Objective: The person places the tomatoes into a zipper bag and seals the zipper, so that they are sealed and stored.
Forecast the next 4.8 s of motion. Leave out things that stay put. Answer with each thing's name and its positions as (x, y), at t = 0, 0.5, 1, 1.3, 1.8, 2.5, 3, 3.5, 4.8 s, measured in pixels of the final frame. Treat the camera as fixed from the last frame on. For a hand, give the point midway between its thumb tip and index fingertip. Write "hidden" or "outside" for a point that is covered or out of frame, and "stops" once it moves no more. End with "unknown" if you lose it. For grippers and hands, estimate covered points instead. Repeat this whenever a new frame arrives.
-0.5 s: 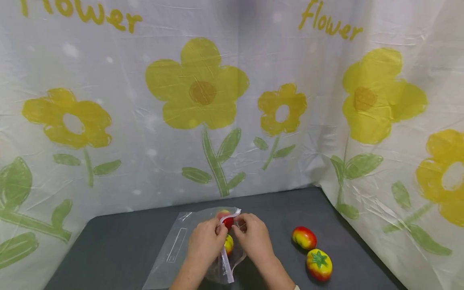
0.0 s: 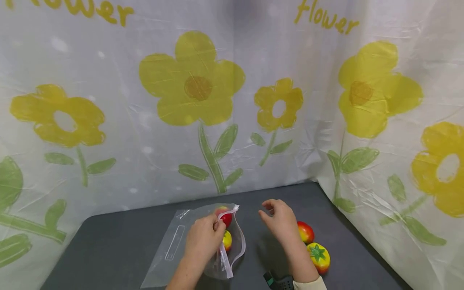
red-yellow tomato: (304, 233) (304, 233) (301, 232) (300, 230) (299, 227) (296, 212) (288, 208) (275, 207) (240, 230)
right hand: (256, 210) (282, 212) (295, 219) (296, 229) (296, 227) (293, 210) (287, 203) (275, 204) (240, 223)

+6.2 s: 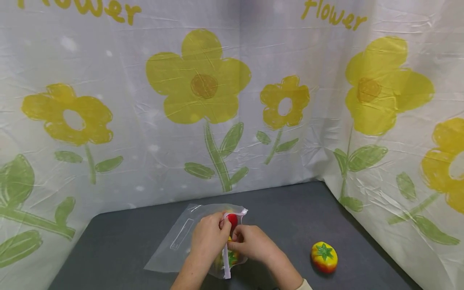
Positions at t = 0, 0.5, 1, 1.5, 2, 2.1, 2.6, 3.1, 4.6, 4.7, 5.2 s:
red-yellow tomato: (324, 257) (324, 257) (324, 257) (324, 257) (324, 257) (324, 257) (324, 257) (325, 258) (296, 240) (291, 240) (276, 238)
right hand: (227, 244) (225, 245) (240, 233) (264, 223) (289, 220) (294, 220) (312, 228) (316, 242) (288, 232) (283, 231) (268, 230)

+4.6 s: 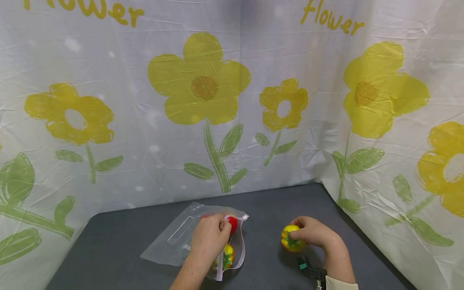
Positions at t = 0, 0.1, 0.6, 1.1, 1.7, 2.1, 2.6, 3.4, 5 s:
red-yellow tomato: (224, 256) (224, 256) (224, 256) (224, 256) (224, 256) (224, 256) (224, 256) hidden (208, 240)
red-yellow tomato: (294, 238) (289, 238) (274, 236) (259, 235) (240, 236) (232, 236) (228, 240) (225, 256) (231, 256)
left hand: (221, 226) (221, 226) (221, 226) (222, 226) (221, 226) (221, 226) (219, 226) (217, 224) (219, 261)
right hand: (286, 233) (282, 232) (266, 230) (253, 229) (234, 229) (227, 228) (220, 229) (218, 237) (235, 217)

